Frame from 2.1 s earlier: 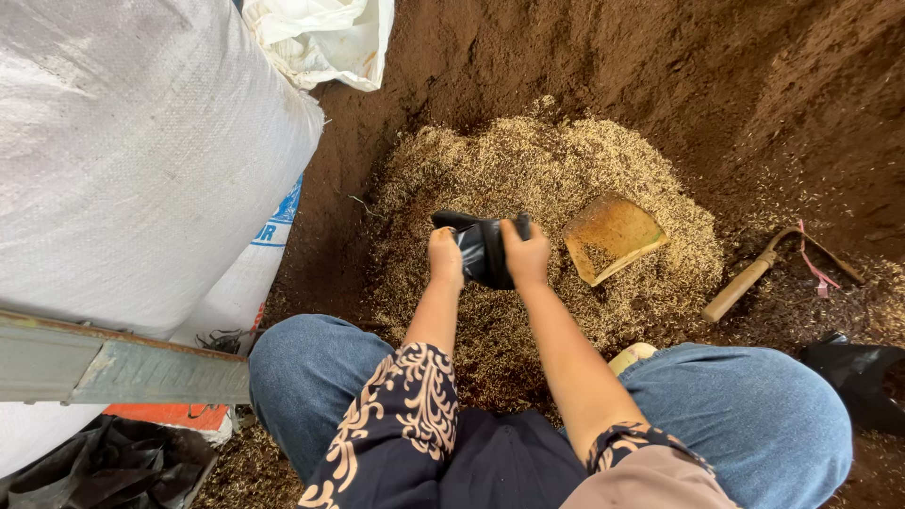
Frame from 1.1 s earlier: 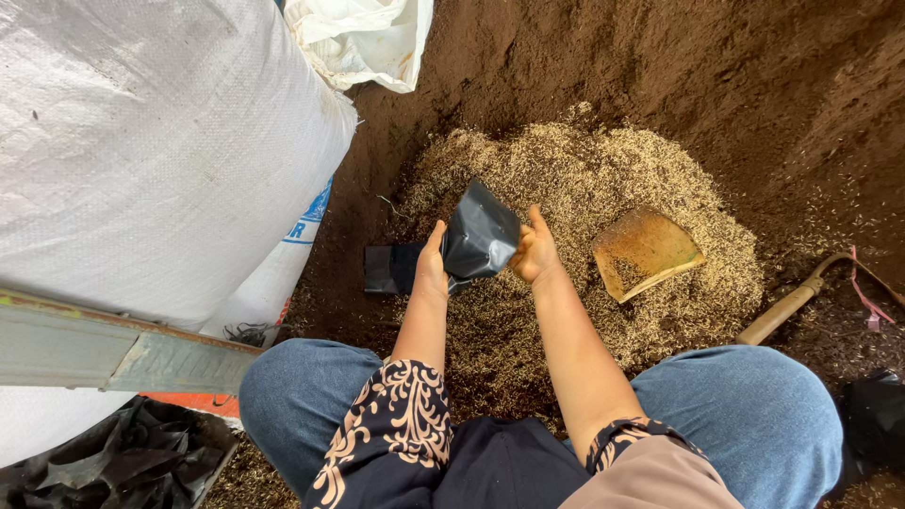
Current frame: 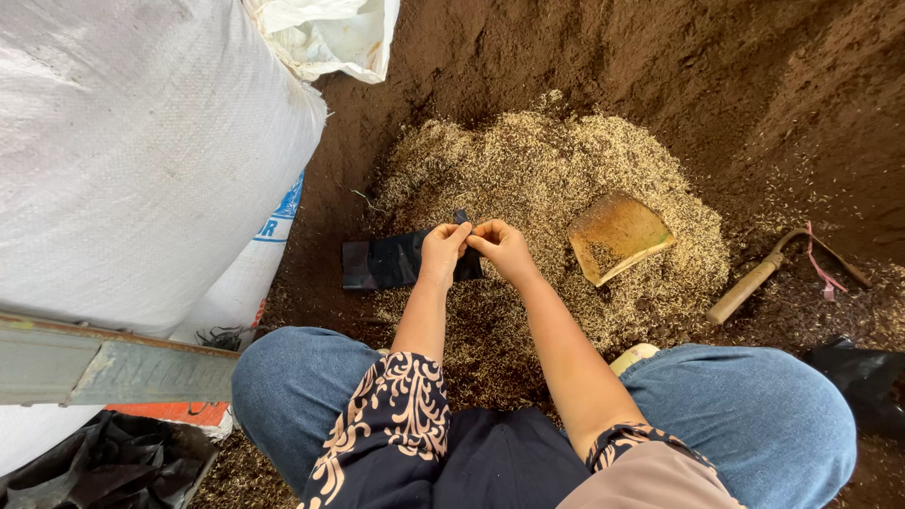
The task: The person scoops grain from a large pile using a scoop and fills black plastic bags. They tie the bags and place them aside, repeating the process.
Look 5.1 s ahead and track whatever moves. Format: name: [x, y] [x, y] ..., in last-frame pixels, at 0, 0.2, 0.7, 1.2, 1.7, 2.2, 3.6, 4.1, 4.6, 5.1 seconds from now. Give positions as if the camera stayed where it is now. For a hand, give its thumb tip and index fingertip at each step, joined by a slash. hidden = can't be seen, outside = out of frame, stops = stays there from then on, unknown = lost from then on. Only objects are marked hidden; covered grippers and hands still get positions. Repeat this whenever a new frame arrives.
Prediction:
black plastic bag: [467, 250] [472, 252] [482, 251] [477, 232] [500, 247] [477, 242] [486, 247] [497, 256] [480, 219] [492, 254]
left hand: [467, 224]/[465, 232] [469, 226]/[470, 228] [473, 228]/[477, 229] [440, 222]/[447, 223] [468, 230]/[464, 235] [461, 235]/[459, 228] [457, 250]/[454, 242] [455, 267]/[456, 234] [459, 239]/[455, 227] [453, 238]/[454, 230]
right hand: [470, 236]/[474, 236] [481, 229]/[481, 234] [484, 229]/[484, 234] [512, 221]/[513, 225] [526, 227]/[539, 215] [487, 250]/[514, 212] [497, 250]/[507, 244] [543, 250]/[541, 229] [479, 238]/[472, 231] [478, 287]/[489, 257]

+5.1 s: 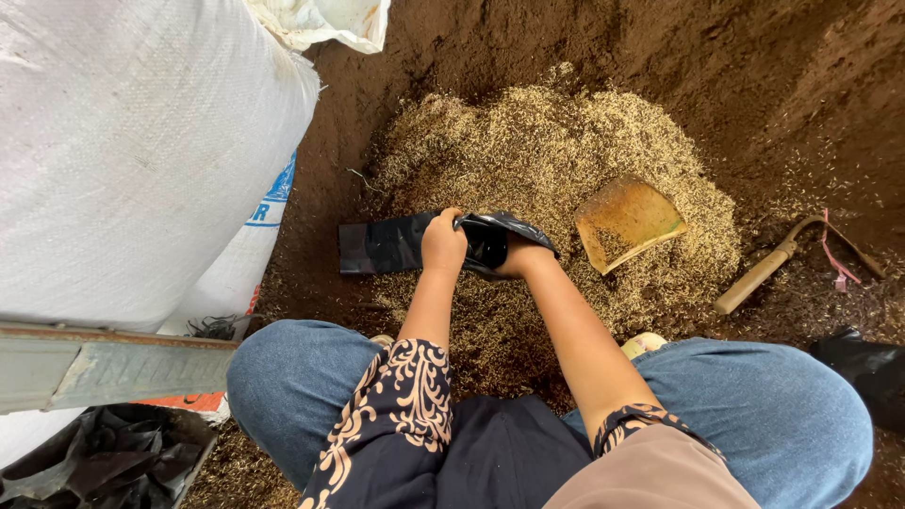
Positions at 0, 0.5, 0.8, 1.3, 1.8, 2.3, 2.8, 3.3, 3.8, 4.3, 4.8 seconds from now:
black plastic bag: [498, 240] [502, 247] [510, 249] [502, 251] [496, 211] [528, 210] [541, 167] stops
yellowish plastic scoop: [629, 223] [629, 223] [629, 223] [629, 223] [629, 223] [629, 223] [606, 258] [535, 353] [522, 344] [534, 283] [565, 218]
left hand: [457, 223]/[458, 214] [470, 233]/[480, 216] [475, 249]/[457, 221] [466, 245]/[464, 233] [466, 213]/[449, 207] [489, 220]/[459, 219] [478, 246]/[464, 245] [523, 338]/[521, 307] [489, 343]/[494, 315] [498, 281]/[508, 256] [550, 237]/[543, 181]
right hand: [482, 275]/[494, 242] [479, 278]/[481, 262] [483, 275]/[494, 261] [480, 263]/[477, 250] [525, 226]/[506, 216] [658, 265]/[666, 221] [600, 262]/[600, 254] [520, 350]/[517, 335] [513, 366]/[506, 311] [540, 308]/[520, 255] [570, 254]/[555, 196]

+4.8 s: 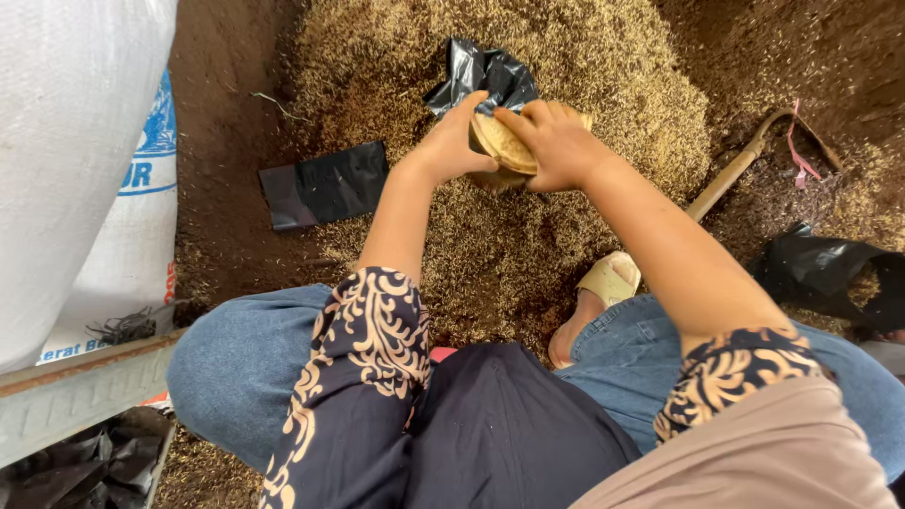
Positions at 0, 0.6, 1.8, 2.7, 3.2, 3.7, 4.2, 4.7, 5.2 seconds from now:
black plastic bag: [481, 82] [481, 82] [481, 82] [481, 82] [481, 82] [452, 61] [415, 69] [442, 83] [450, 90]
yellowish plastic scoop: [513, 146] [516, 264] [414, 262] [505, 117] [583, 62] [569, 67] [547, 123] [547, 123] [634, 104]
left hand: [497, 171]/[482, 93] [503, 278]/[490, 241] [410, 261]/[368, 210] [451, 128]/[455, 136] [496, 136]/[469, 92] [422, 88]/[417, 72] [410, 57]/[406, 40] [408, 114]/[395, 116] [429, 109]/[427, 110]
right hand: [522, 185]/[499, 112] [531, 287]/[507, 232] [418, 280]/[413, 219] [511, 146]/[501, 75] [566, 104]/[604, 43] [528, 100]/[585, 26] [447, 104]/[456, 81] [487, 66]/[490, 55] [611, 87]/[668, 60]

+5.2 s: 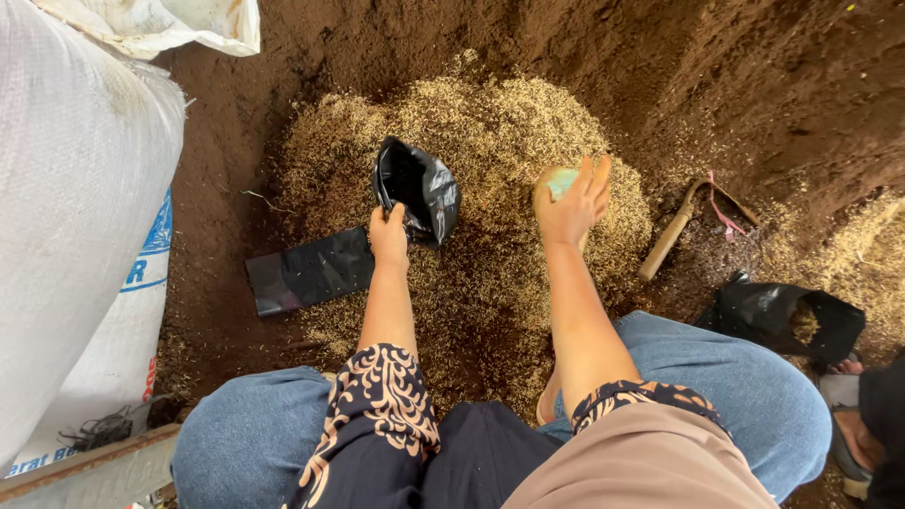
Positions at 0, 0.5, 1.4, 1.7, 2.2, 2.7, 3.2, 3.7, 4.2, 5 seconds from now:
black plastic bag: [416, 192] [411, 208] [419, 209] [417, 205] [420, 191] [403, 185] [410, 189] [418, 192] [400, 203] [407, 219]
yellowish plastic scoop: [568, 194] [569, 250] [533, 256] [545, 244] [537, 265] [504, 222] [520, 187] [505, 202] [463, 181] [531, 188]
left hand: [400, 205]/[398, 206] [393, 211]/[402, 209] [397, 210]/[392, 206] [402, 206]/[402, 200] [403, 198]/[402, 192] [397, 197]/[392, 190] [395, 193]/[378, 185] [428, 185]/[418, 170] [413, 207]/[399, 191] [382, 219]/[375, 211]
right hand: [548, 182]/[589, 160] [612, 234]/[614, 231] [544, 267]/[532, 268] [565, 252]/[573, 256] [544, 269]/[581, 283] [498, 220]/[517, 234] [538, 186]/[536, 189] [527, 182]/[530, 185] [438, 177]/[490, 157] [531, 179]/[583, 154]

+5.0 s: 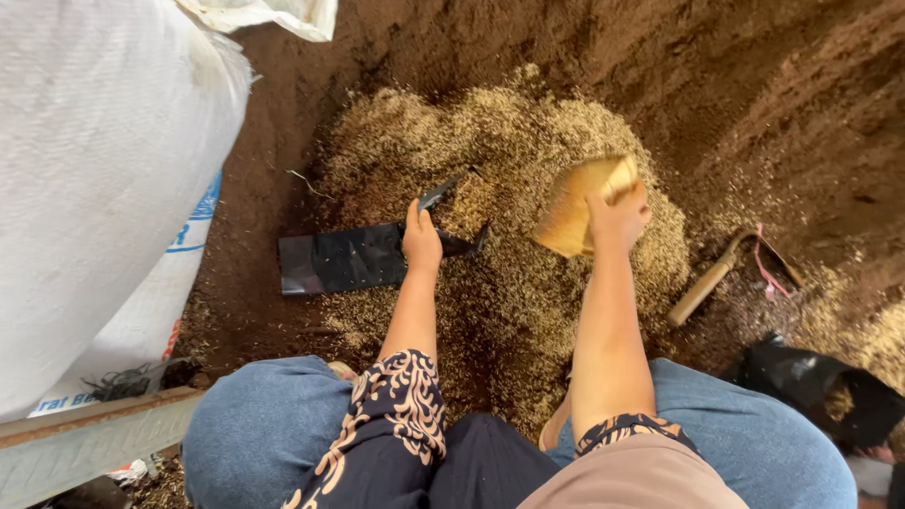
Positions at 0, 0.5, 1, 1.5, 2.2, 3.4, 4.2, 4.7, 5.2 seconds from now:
black plastic bag: [455, 219] [455, 219] [452, 216] [459, 212] [442, 228] [466, 204] [483, 210] [501, 210] [512, 222]
yellowish plastic scoop: [583, 205] [591, 232] [563, 227] [574, 213] [479, 189] [585, 218] stops
left hand: [424, 213]/[417, 203] [427, 209]/[421, 202] [429, 208]/[423, 201] [433, 202]/[427, 195] [428, 207]/[426, 198] [420, 187]/[409, 181] [448, 212]/[441, 189] [469, 225]/[471, 201] [497, 245]/[499, 221]
right hand: [586, 197]/[644, 180] [600, 235]/[648, 225] [571, 222]/[597, 223] [587, 212]/[592, 212] [459, 198]/[502, 152] [520, 187]/[526, 191] [534, 193]/[533, 197] [494, 224]/[482, 212] [503, 226]/[492, 232]

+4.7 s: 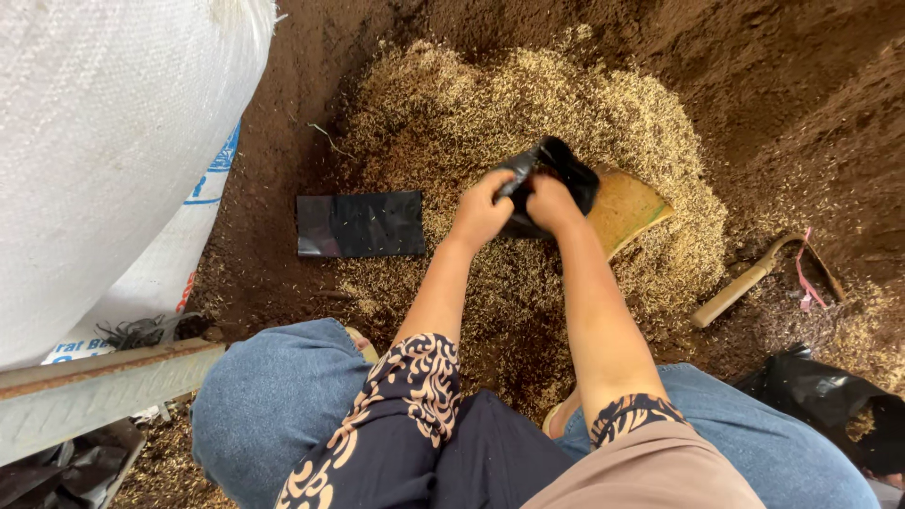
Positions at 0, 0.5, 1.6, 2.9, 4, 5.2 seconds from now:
black plastic bag: [543, 185] [550, 198] [554, 204] [548, 205] [553, 208] [527, 201]
left hand: [508, 197]/[513, 172] [534, 223]/[540, 197] [497, 221]/[485, 213] [541, 209]/[535, 198] [570, 186]/[564, 141] [516, 189]/[524, 187]
right hand: [531, 198]/[520, 184] [537, 200]/[524, 206] [545, 199]/[543, 199] [538, 180]/[523, 191] [596, 218]/[624, 225] [501, 204]/[504, 195]

